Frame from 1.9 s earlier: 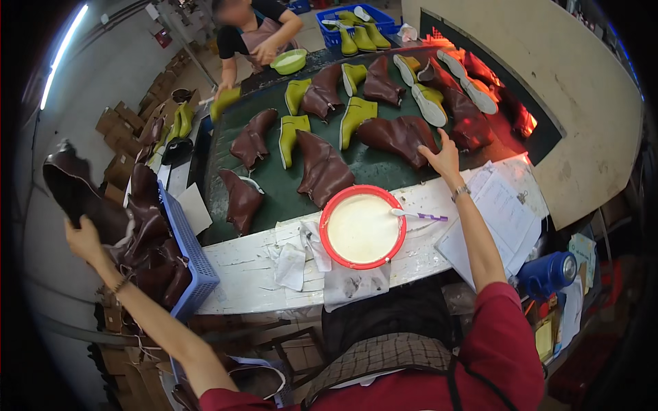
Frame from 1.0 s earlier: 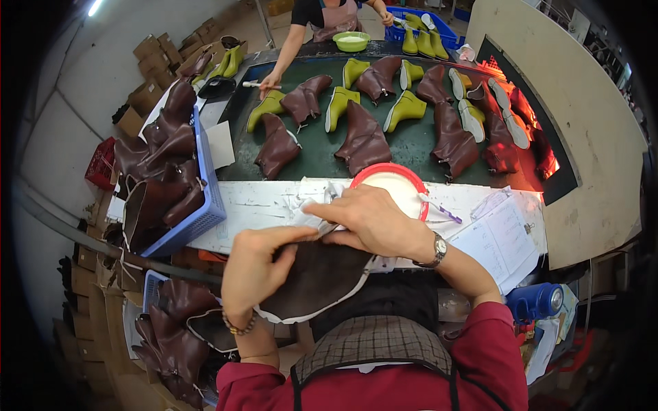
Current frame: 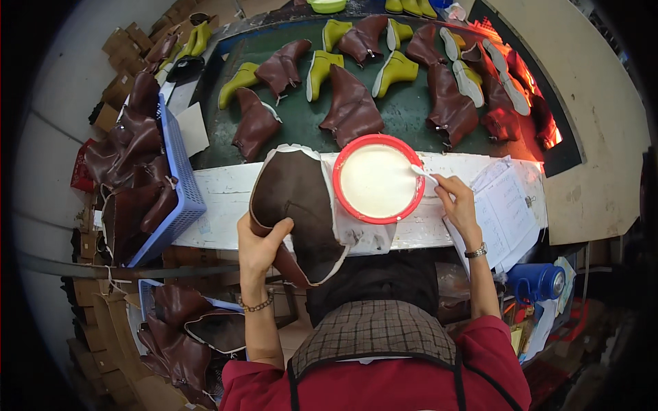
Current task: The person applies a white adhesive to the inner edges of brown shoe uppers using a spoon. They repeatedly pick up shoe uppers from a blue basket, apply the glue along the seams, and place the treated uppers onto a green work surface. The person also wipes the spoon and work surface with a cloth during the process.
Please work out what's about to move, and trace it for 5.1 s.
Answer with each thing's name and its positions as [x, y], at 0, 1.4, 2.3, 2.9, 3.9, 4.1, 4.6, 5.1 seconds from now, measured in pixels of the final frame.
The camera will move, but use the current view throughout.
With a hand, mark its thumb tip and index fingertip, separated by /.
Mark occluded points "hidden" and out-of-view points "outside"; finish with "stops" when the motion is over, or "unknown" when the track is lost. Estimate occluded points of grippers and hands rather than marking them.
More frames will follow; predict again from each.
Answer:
brown leather shoe upper: [296, 214] [300, 200] [266, 197] [330, 176] [275, 171] [285, 197] [310, 207] [352, 224]
white and purple glue brush: [431, 178] [377, 184] [424, 176] [398, 147] [417, 182] [416, 165] [392, 164] [368, 160]
left hand: [289, 223]/[285, 208] [291, 195]/[286, 181] [274, 241]/[249, 202] [326, 237]/[296, 190] [274, 218]/[257, 196] [269, 238]/[278, 228] [259, 233]/[297, 227] [312, 257]/[317, 239]
right hand: [437, 190]/[434, 177] [386, 189]/[384, 178] [432, 188]/[432, 182] [408, 157]/[411, 144] [422, 181]/[425, 178] [424, 172]/[426, 166] [406, 167]/[406, 160] [383, 158]/[380, 148]

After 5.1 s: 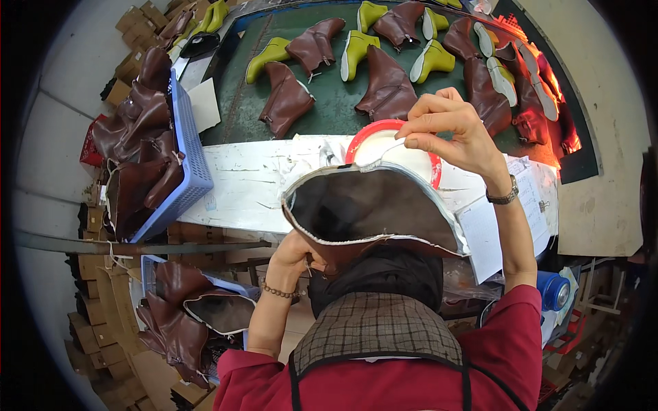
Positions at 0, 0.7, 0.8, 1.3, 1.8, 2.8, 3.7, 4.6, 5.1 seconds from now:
brown leather shoe upper: [368, 214] [332, 204] [319, 202] [269, 137] [243, 34] [255, 41] [263, 37] stops
white and purple glue brush: [393, 147] [403, 158] [415, 159] [448, 147] [444, 184] [453, 202] [441, 181] [443, 170] [444, 166]
brown leather shoe upper: [315, 46] [315, 46] [315, 46] [315, 46] [315, 46] [315, 46] [322, 43] [337, 38] [337, 38]
left hand: [323, 244]/[330, 226] [291, 241]/[298, 221] [282, 238]/[287, 216] [279, 195]/[286, 155] [240, 55]/[243, 55] [244, 55]/[228, 57] [334, 70]/[326, 59] [273, 118]/[274, 89] [129, 197]/[103, 222]
right hand: [409, 147]/[407, 136] [416, 158]/[414, 144] [424, 161]/[424, 148] [457, 154]/[456, 154] [456, 175]/[447, 179] [463, 183]/[455, 193] [453, 171]/[445, 179] [455, 164]/[446, 172] [460, 163]/[451, 170]

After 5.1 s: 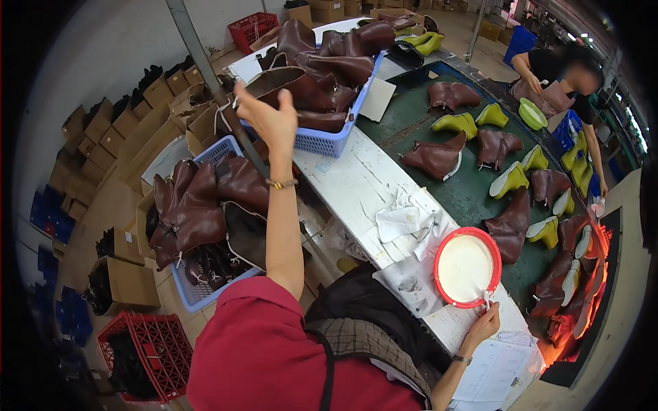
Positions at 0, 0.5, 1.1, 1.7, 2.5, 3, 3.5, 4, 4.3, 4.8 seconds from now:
white and purple glue brush: [486, 300] [486, 301] [483, 295] [490, 296] [467, 279] [483, 253] [491, 288] [483, 298] [488, 302] [509, 264]
brown leather shoe upper: [288, 90] [297, 90] [375, 196] [402, 233] [427, 229] [401, 270] [408, 209] [404, 209] [411, 195] [451, 247]
left hand: [289, 95]/[250, 84] [270, 85]/[264, 74] [384, 208]/[376, 170] [416, 225]/[418, 218] [443, 223]/[442, 217] [411, 262]/[423, 251] [421, 219]/[422, 177] [370, 237]/[400, 198] [385, 234]/[403, 191] [402, 273]/[443, 235]
right hand: [498, 307]/[487, 307] [497, 306]/[486, 305] [489, 305]/[491, 302] [488, 305]/[493, 302] [472, 288]/[479, 284] [491, 263]/[496, 257] [495, 295]/[499, 293] [485, 305]/[489, 306] [489, 310]/[492, 308] [509, 278]/[516, 274]

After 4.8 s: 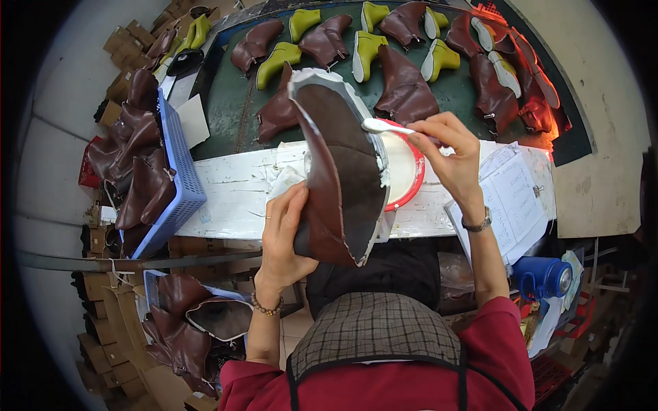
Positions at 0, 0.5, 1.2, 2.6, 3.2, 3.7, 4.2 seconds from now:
white and purple glue brush: [399, 129] [390, 187] [396, 167] [350, 169] [411, 182] [395, 175] [434, 138]
brown leather shoe upper: [339, 170] [276, 122] [263, 125] [350, 236] [300, 216] [318, 232] [237, 159]
left hand: [319, 239]/[300, 186] [321, 195]/[259, 164] [300, 192]/[241, 154] [272, 257]/[288, 206] [246, 256]/[250, 203] [255, 255]/[259, 201] [218, 219]/[231, 179]
right hand: [414, 140]/[416, 130] [405, 191]/[408, 175] [412, 181]/[410, 172] [375, 162]/[371, 145] [420, 185]/[420, 173] [408, 175]/[405, 166] [441, 134]/[443, 144]

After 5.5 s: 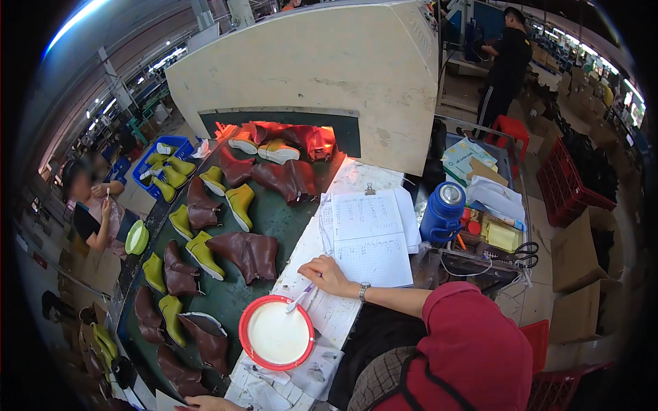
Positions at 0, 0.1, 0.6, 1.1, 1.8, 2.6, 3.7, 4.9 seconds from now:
left hand: [182, 397]/[176, 405] [186, 382]/[176, 385] [460, 370]/[480, 350] [544, 299]/[549, 284] [546, 308]/[558, 290] [443, 284]/[453, 272] [324, 391]/[324, 385] [324, 385]/[321, 377]
right hand: [305, 272]/[303, 271] [308, 271]/[306, 269] [407, 276]/[406, 274] [467, 346]/[457, 338] [339, 308]/[332, 296] [326, 314]/[320, 311] [381, 283]/[358, 265] [306, 273]/[292, 255]

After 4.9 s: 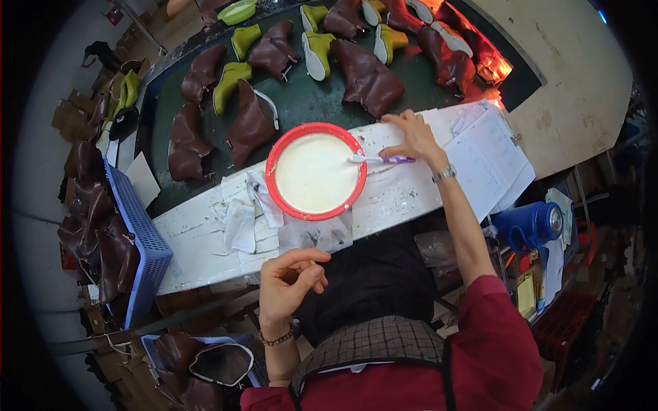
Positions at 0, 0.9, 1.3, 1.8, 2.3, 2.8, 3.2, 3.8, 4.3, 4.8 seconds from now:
left hand: [315, 267]/[321, 255] [223, 235]/[221, 229] [223, 235]/[222, 228] [225, 234]/[224, 227] [218, 234]/[217, 228] [220, 234]/[218, 227] stops
right hand: [385, 147]/[387, 121] [377, 134]/[392, 115] [368, 143]/[364, 129] [371, 140]/[367, 130] [359, 135]/[359, 134] [358, 136]/[359, 132] [368, 130]/[367, 130] [366, 132]/[370, 129] [365, 129]/[364, 128] [367, 125]/[370, 123]

